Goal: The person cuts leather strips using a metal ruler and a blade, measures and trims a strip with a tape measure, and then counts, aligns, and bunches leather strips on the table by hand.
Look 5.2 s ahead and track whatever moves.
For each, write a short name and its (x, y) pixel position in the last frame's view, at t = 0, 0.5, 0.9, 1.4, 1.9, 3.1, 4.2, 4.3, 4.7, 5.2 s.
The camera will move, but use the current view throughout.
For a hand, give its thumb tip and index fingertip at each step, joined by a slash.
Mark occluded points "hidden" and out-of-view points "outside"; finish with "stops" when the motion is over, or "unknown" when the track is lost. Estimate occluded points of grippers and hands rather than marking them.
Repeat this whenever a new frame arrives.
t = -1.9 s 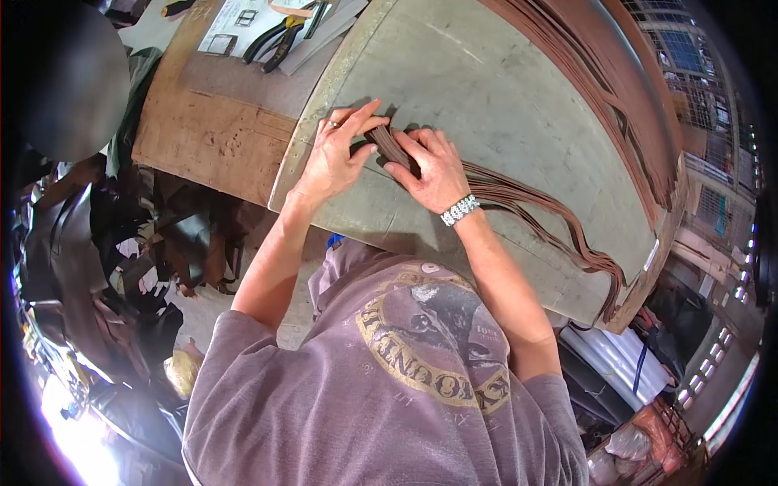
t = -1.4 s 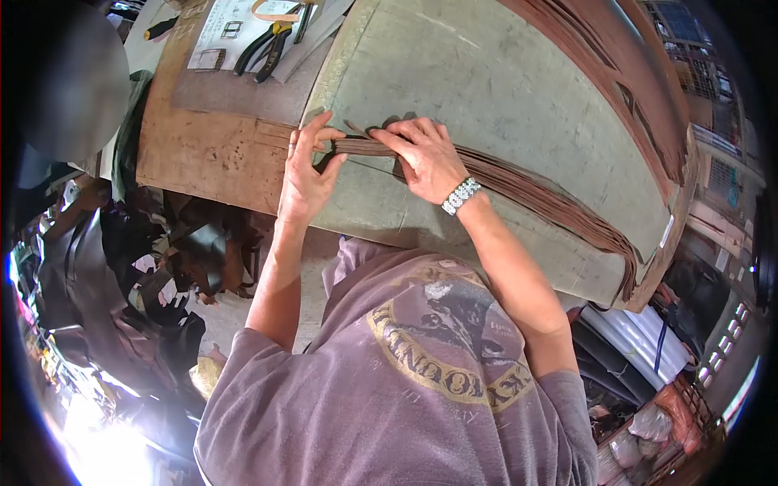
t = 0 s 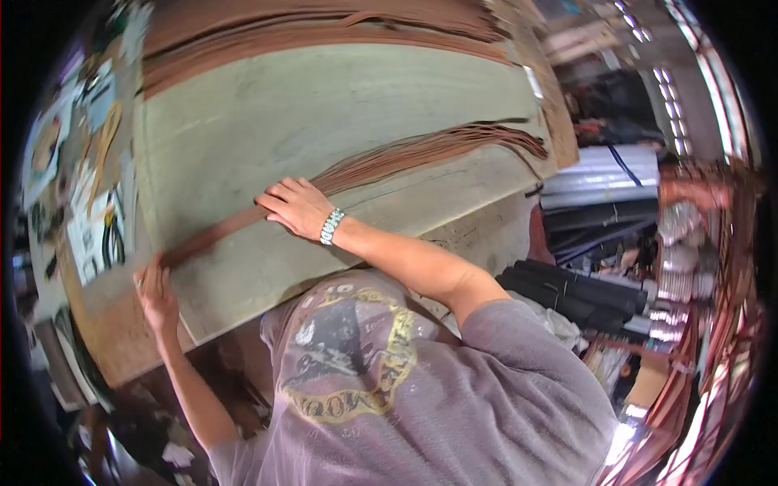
narrow bundle of brown leather strips: (346, 176) (369, 162) (399, 153) (402, 167) (403, 178) (391, 228) stops
wide pile of brown leather strips: (328, 27) (328, 27) (328, 27) (328, 27) (328, 27) (349, 40) (346, 32) (328, 29) (286, 31) (272, 31)
left hand: (164, 273)/(161, 254) (266, 220)/(258, 196) (260, 220)/(252, 200) (260, 223)/(250, 201) (265, 208)/(249, 192) (366, 30)/(358, 15) (355, 27)/(337, 19) (336, 26)/(318, 18) (203, 42)/(187, 40) (158, 56)/(135, 54)
right hand: (267, 222)/(258, 204) (281, 213)/(280, 198) (430, 159)/(435, 144) (514, 151)/(519, 142) (521, 137)/(529, 129) (420, 41)/(418, 28) (412, 26)/(409, 21) stops

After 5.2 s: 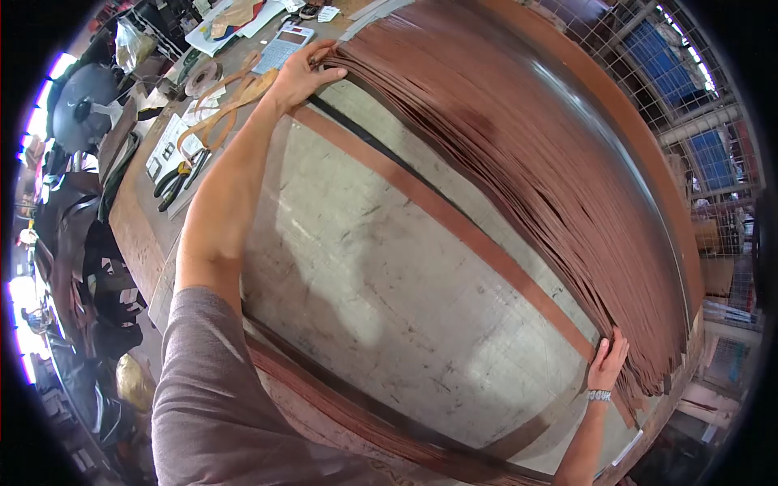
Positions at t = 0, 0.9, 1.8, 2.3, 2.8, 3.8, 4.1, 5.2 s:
wide pile of brown leather strips: (504, 170) (517, 175) (628, 287) (656, 367) (679, 420) (655, 377) outside outside
left hand: (346, 71)/(335, 37) (337, 60)/(337, 45) (419, 122)/(450, 97) (504, 182)/(531, 165) unknown
right hand: (607, 340)/(616, 327) (609, 346)/(619, 336) (614, 344)/(622, 337) (614, 353)/(622, 344) (639, 382)/(659, 371) (648, 406)/(653, 399) (650, 400)/(652, 398) unknown

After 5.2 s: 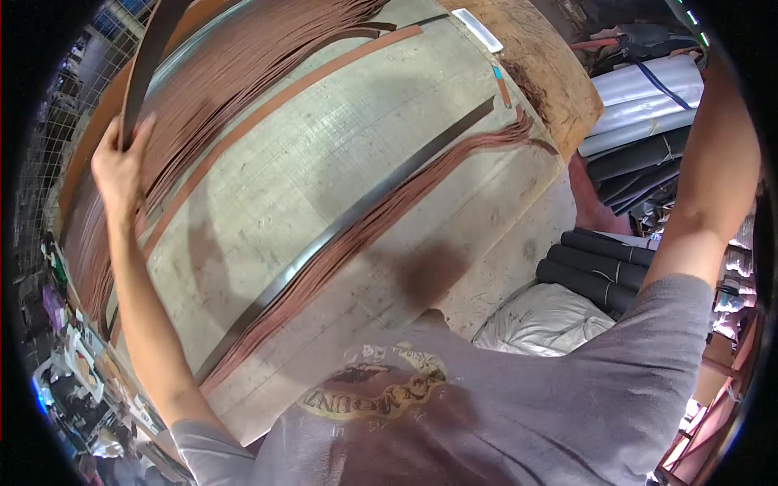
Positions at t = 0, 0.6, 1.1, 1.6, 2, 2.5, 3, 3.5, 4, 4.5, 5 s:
single brown leather strip: (164, 18) (349, 290) (340, 277) (356, 278) (361, 269) (362, 266) (306, 310) (283, 325) (274, 332) (361, 254) (361, 254)
single brown leather strip with tan back: (243, 128) (243, 128) (243, 128) (243, 128) (243, 128) (243, 128) (243, 128) (243, 128) (243, 128) (243, 128) (193, 173)
left hand: (147, 117)/(137, 129) (171, 443)/(163, 448) (260, 402)/(234, 401) (291, 357)/(278, 346) (341, 310)/(329, 292) (338, 305)/(331, 293) (317, 315)/(312, 299) (227, 431)/(216, 427) (208, 423)/(203, 421) (196, 389)/(185, 387) (164, 263)/(149, 249)

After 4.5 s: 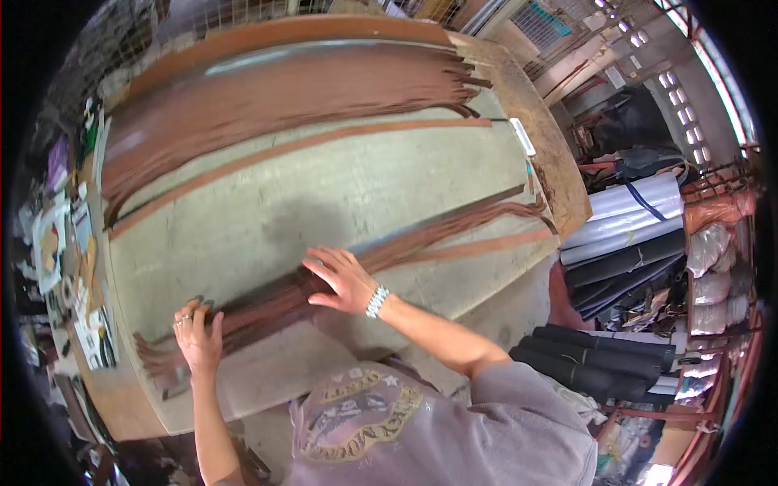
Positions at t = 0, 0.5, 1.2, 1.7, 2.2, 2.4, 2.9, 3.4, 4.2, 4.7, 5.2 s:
narrow bundle of brown leather strips: (346, 267) (346, 267) (346, 267) (346, 267) (346, 267) (346, 267) (346, 267) (335, 254) (376, 256) (331, 259) (333, 248)
single brown leather strip: (419, 256) (419, 256) (419, 256) (419, 256) (419, 256) (419, 256) (419, 256) (406, 257) (407, 256) (366, 276) hidden
single brown leather strip with tan back: (298, 145) (327, 141) (304, 154) (298, 177) (283, 208) (361, 246) (379, 317) (392, 297) (392, 297) (364, 306) (354, 298)
left hand: (217, 317)/(205, 308) (245, 186)/(239, 165) (226, 200)/(212, 176) (228, 208)/(224, 206) (109, 293)/(94, 299) (102, 390)/(98, 400) (242, 382)/(221, 389) (291, 324)/(262, 303) (271, 317)/(251, 294) (278, 320)/(257, 306) (297, 355)/(281, 346)
right hand: (313, 301)/(308, 261) (346, 265)/(350, 246) (280, 270)/(281, 260) (280, 277)/(276, 260) (304, 252)/(332, 212) (464, 246)/(488, 219) (504, 262)/(518, 255) (432, 267)/(434, 253) (513, 216)/(517, 213) (447, 280)/(448, 265) (463, 249)/(463, 244)

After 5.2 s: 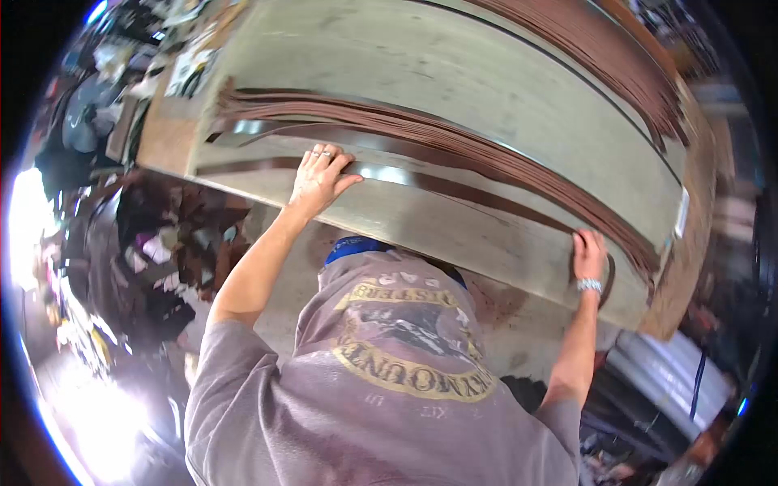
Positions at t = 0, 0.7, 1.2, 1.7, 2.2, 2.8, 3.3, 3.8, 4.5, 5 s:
narrow bundle of brown leather strips: (468, 148) (468, 148) (468, 148) (468, 148) (292, 106) (322, 106) (380, 119) (275, 110) (241, 114) (243, 112)
single brown leather strip with tan back: (450, 188) (371, 175) (362, 145) (313, 137) (326, 135) (358, 155) (409, 179) (340, 146) (311, 141) (313, 142)
left hand: (358, 180)/(351, 160) (270, 136)/(266, 116) (258, 126)/(254, 118) (219, 153)/(215, 119) (220, 119)/(217, 106) (222, 117)/(226, 107) (234, 122)/(239, 98) (201, 127)/(192, 112) (205, 125)/(198, 118) (207, 125)/(202, 118)
right hand: (577, 236)/(579, 232) (315, 179)/(316, 153) (320, 138)/(324, 126) (268, 135)/(272, 124) (258, 121)/(256, 89) (263, 126)/(271, 79) (260, 125)/(259, 106) (224, 128)/(221, 107) (217, 124)/(219, 106) (216, 121)/(220, 107)

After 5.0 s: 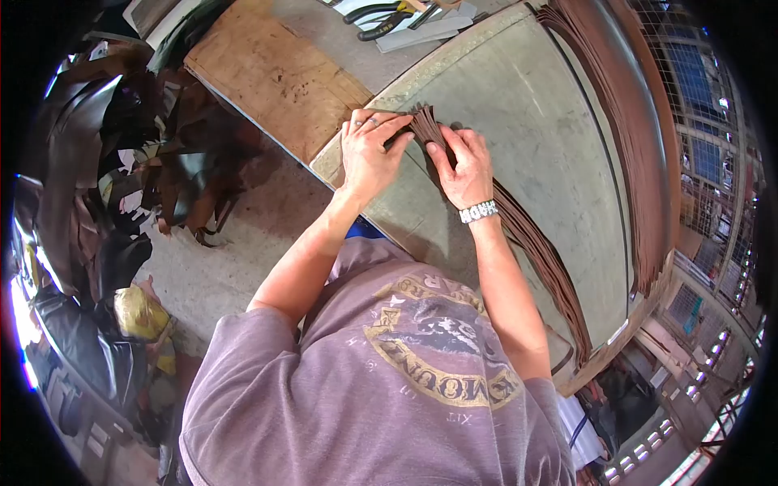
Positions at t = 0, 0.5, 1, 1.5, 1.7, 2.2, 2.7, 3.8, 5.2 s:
narrow bundle of brown leather strips: (513, 219) (511, 218) (504, 215) (504, 214) (505, 210) (506, 213) (505, 213) (509, 232) (537, 287)
single brown leather strip with tan back: (513, 258) (518, 262) (516, 256) (518, 256) (521, 259) (520, 259) (522, 256) (526, 268) (559, 346)
left hand: (410, 137)/(409, 118) (407, 138)/(402, 125) (407, 134)/(418, 86) (405, 137)/(416, 90) (405, 142)/(415, 95) (394, 57)/(440, 51) (403, 54)/(452, 51) (408, 117)/(429, 104) (461, 170)/(475, 149)
right hand: (431, 147)/(443, 129) (429, 147)/(440, 126) (426, 148)/(436, 122) (422, 145)/(433, 122) (417, 143)/(430, 121) (417, 144)/(430, 123) (417, 143)/(430, 123) (456, 171)/(472, 154) (561, 321)/(573, 317)

